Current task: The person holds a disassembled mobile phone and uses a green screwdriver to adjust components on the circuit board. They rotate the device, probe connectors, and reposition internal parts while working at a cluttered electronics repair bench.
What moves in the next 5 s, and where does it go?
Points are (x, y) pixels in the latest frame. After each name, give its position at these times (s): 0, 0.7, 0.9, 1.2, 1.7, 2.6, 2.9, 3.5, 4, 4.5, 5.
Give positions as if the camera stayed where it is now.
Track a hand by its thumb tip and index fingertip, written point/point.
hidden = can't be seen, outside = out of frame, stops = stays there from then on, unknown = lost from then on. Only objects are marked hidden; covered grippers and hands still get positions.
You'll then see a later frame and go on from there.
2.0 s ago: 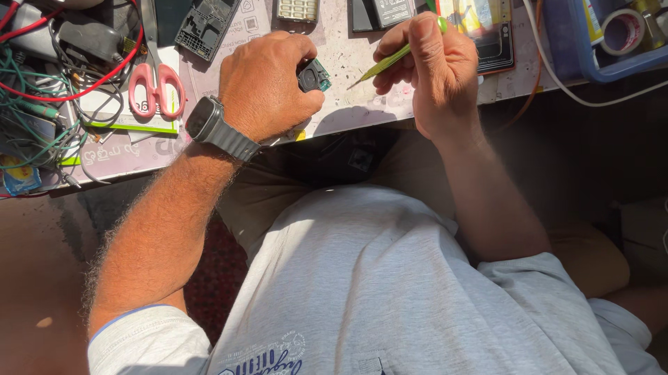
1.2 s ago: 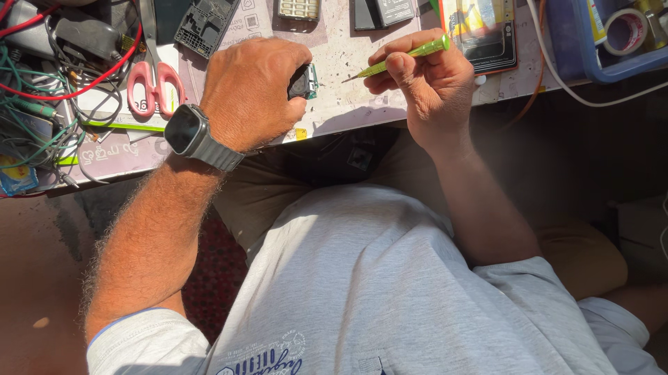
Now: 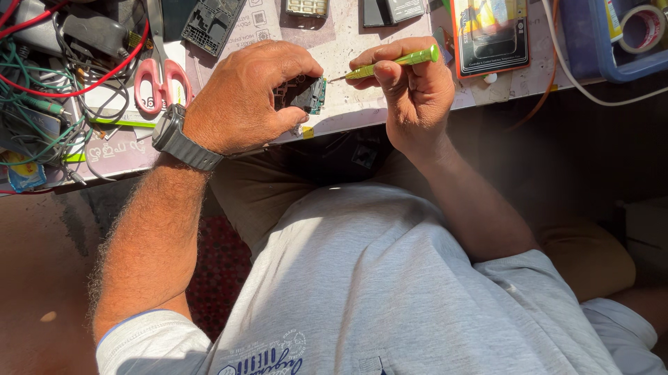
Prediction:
phone circuit board with screen: (296, 95) (288, 98) (287, 98) (286, 97) (291, 97) (230, 105) (198, 119) (194, 125) (180, 122) (185, 126) (167, 130)
green screwdriver: (385, 67) (392, 71) (396, 69) (404, 67) (410, 57) (382, 66) (363, 62) (316, 68) (262, 63) (366, 70) (378, 70)
left hand: (299, 110)/(317, 73) (299, 113)/(313, 71) (300, 116)/(312, 71) (303, 113)/(312, 77) (297, 89)/(304, 59) (200, 85)/(206, 59) (167, 110)/(175, 85) (165, 118)/(169, 90) (145, 111)/(152, 91) (150, 118)/(153, 85) (129, 127)/(127, 91)
right hand: (388, 74)/(382, 57) (401, 74)/(391, 60) (405, 74)/(395, 57) (414, 70)/(404, 55) (413, 60)/(403, 47) (366, 73)/(370, 56) (360, 66)/(365, 57) (325, 72)/(329, 64) (276, 69)/(284, 57) (373, 77)/(379, 67) (274, 74)/(273, 61)

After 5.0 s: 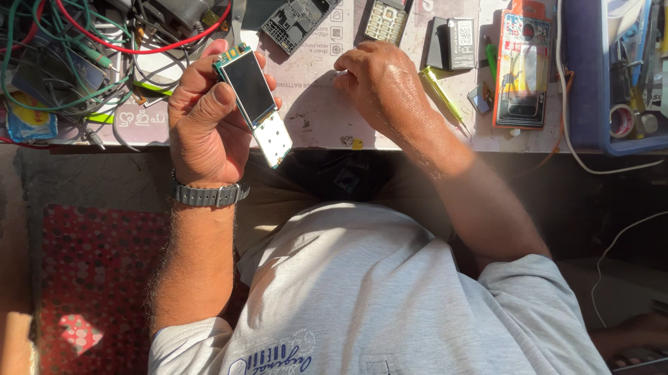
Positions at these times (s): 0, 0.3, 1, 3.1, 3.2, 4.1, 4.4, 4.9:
phone circuit board with screen: (256, 104) (253, 101) (271, 104) (259, 104) (260, 106) (263, 108) (263, 110) (260, 113)
left hand: (226, 91)/(225, 55) (222, 89)/(221, 52) (249, 92)/(252, 61) (232, 94)/(241, 61) (234, 96)/(241, 62) (241, 107)/(247, 66) (241, 112)/(248, 73) (240, 116)/(245, 74)
right hand: (340, 81)/(342, 70) (331, 77)/(338, 75) (370, 48)/(384, 52) unknown

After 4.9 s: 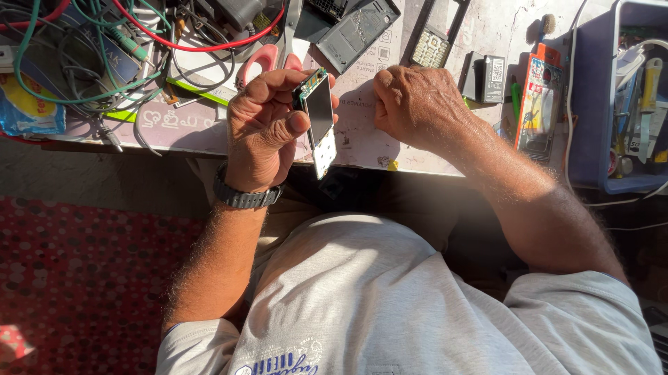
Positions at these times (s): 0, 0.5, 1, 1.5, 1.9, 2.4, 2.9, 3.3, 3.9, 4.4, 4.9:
phone circuit board with screen: (319, 122) (320, 125) (320, 127) (324, 123) (326, 117) (324, 120) (323, 122) (329, 122) (414, 129) (420, 134) (432, 141)
left hand: (303, 122)/(307, 79) (305, 127)/(309, 81) (304, 128)/(308, 83) (306, 124)/(311, 80) (311, 120)/(314, 81) (309, 123)/(312, 79) (306, 124)/(312, 80) (317, 126)/(318, 83) (400, 124)/(402, 87) (412, 124)/(406, 96) (419, 132)/(417, 92)
right hand: (383, 101)/(391, 93) (370, 36)/(375, 35) (350, 24)/(353, 24) (384, 59)/(382, 57) (394, 84)/(395, 80) (387, 86)/(390, 80) (344, 32)/(354, 37) (414, 131)/(421, 121) (395, 175)/(432, 132) (417, 180)/(428, 127) (455, 177)/(424, 135)

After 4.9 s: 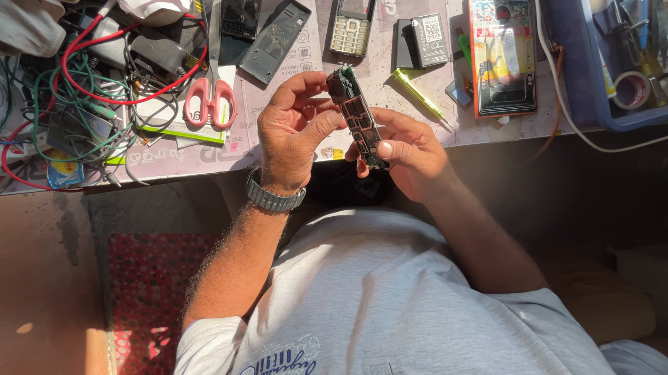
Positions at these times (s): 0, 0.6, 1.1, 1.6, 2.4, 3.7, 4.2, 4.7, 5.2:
phone circuit board with screen: (358, 119) (358, 124) (358, 126) (362, 121) (339, 110) (345, 131) stops
left hand: (339, 114)/(324, 77) (341, 116)/(327, 78) (338, 123)/(325, 84) (341, 130)/(339, 86) (327, 105)/(332, 91) (333, 105)/(328, 118) (331, 106)/(323, 117) (321, 100)/(333, 115) (334, 105)/(329, 121)
right hand: (384, 149)/(358, 114) (389, 153)/(359, 119) (393, 153)/(358, 124) (401, 134)/(357, 127) (362, 127)/(364, 94) (351, 127)/(350, 88) stops

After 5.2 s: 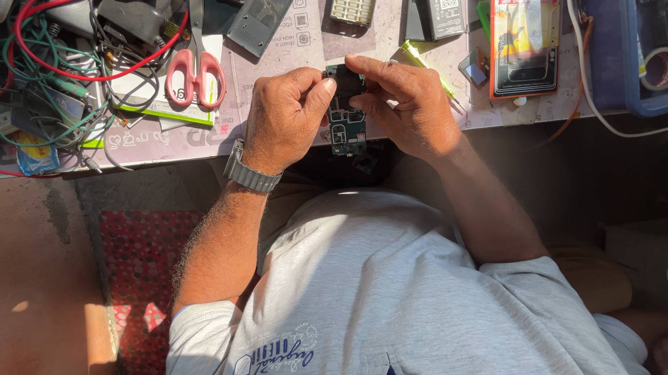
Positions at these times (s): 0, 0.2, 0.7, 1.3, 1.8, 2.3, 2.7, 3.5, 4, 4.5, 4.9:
left hand: (334, 79)/(327, 98) (333, 79)/(327, 96) (333, 82)/(328, 97) (329, 83)/(321, 99) (317, 72)/(329, 99) (339, 84)/(330, 96) (335, 81)/(327, 82) (328, 85)/(323, 88) (342, 119)/(340, 66) (342, 120)/(342, 60) (344, 117)/(339, 59)
right hand: (356, 104)/(349, 61) (354, 104)/(350, 60) (353, 107)/(350, 65) (353, 107)/(350, 65) (356, 104)/(351, 61) (357, 105)/(352, 66) (356, 106)/(351, 60) (351, 111)/(344, 64) (365, 107)/(359, 62) (359, 110)/(360, 68) (350, 107)/(358, 81)

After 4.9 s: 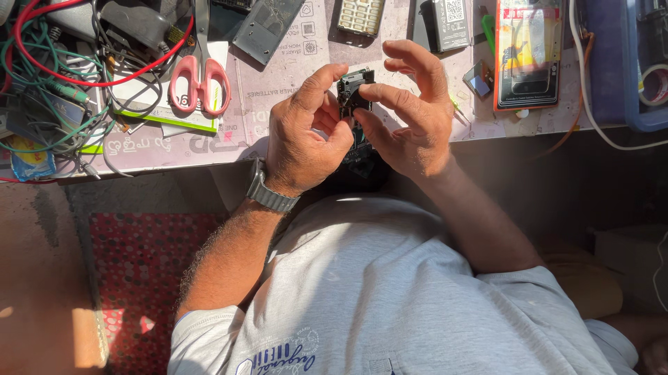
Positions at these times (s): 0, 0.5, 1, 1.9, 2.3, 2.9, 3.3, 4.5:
phone circuit board with screen: (357, 119) (361, 121) (368, 131) (361, 124) (361, 114) (359, 101) (357, 102) (335, 95)
left hand: (347, 120)/(345, 62) (352, 129)/(350, 69) (350, 134)/(352, 77) (335, 98)/(346, 88) (344, 113)/(341, 60) (343, 110)/(339, 54) (345, 114)/(341, 55) (318, 90)/(313, 39)
right hand: (353, 111)/(364, 85) (356, 118)/(360, 106) (361, 121)/(384, 87) (360, 118)/(368, 70) (364, 106)/(368, 60) (348, 105)/(354, 81) (352, 104)/(356, 87) (456, 119)/(473, 102)

